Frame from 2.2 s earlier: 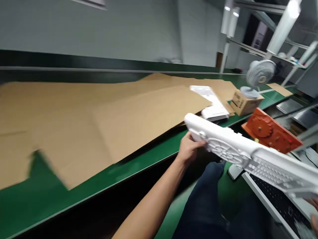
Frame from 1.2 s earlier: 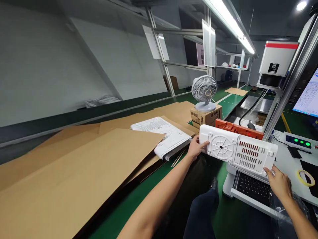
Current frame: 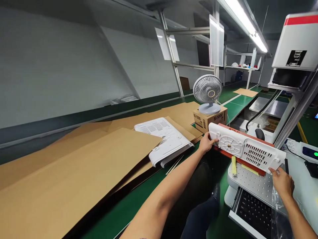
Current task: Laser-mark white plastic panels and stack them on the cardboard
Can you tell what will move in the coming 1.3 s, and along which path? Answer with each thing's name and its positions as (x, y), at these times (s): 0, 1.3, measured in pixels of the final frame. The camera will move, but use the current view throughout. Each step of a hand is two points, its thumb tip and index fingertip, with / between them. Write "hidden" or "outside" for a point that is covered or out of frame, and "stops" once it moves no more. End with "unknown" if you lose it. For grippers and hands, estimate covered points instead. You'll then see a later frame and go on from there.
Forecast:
white vented plastic panel: (245, 148) (237, 141)
clear plastic bag: (283, 212) outside
left hand: (218, 139)/(212, 133) outside/(207, 236)
right hand: (271, 168)/(273, 169) outside

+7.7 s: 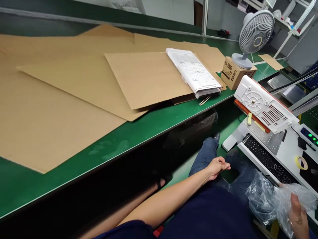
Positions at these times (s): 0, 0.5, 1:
clear plastic bag: hidden (280, 176) (278, 153)
left hand: (230, 166)/(223, 163) (216, 137)/(209, 137) (225, 107)/(220, 111)

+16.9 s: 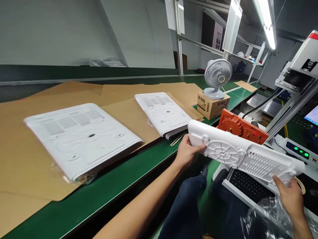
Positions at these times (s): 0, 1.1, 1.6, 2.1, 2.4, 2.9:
white vented plastic panel: (243, 155) (243, 132) (243, 130) (241, 130) (238, 132) (238, 132)
clear plastic bag: (271, 219) (257, 181) (259, 181) (260, 184) (269, 208) outside
left hand: (206, 145)/(196, 136) (220, 123)/(214, 115) (221, 122)/(214, 114) (220, 123)/(214, 116) (208, 148)/(208, 144) (201, 206)/(200, 205)
right hand: (274, 177)/(279, 179) (261, 149)/(264, 154) (261, 148)/(265, 152) (260, 149)/(264, 151) (272, 171)/(272, 175) (271, 233)/(269, 235)

